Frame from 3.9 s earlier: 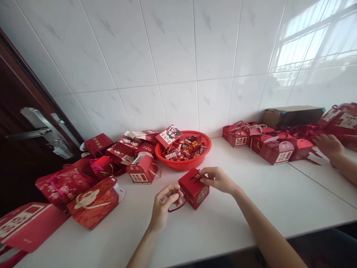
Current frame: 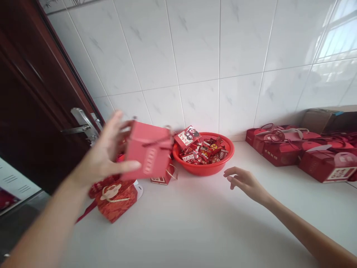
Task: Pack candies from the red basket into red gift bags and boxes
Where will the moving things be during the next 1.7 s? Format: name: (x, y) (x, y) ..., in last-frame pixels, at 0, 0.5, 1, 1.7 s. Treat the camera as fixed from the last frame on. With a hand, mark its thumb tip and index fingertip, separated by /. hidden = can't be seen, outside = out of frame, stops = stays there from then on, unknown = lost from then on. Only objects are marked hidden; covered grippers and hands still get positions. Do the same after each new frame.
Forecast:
pinkish-red gift box with cord handles: (146, 151) (222, 189) (220, 195) (215, 204)
left hand: (143, 161)/(120, 114) (222, 212)/(218, 174) (213, 192)/(206, 206) (208, 197)/(212, 176)
right hand: (227, 175)/(225, 176) (240, 168)/(226, 168) (232, 174)/(227, 173) (223, 183)/(212, 179)

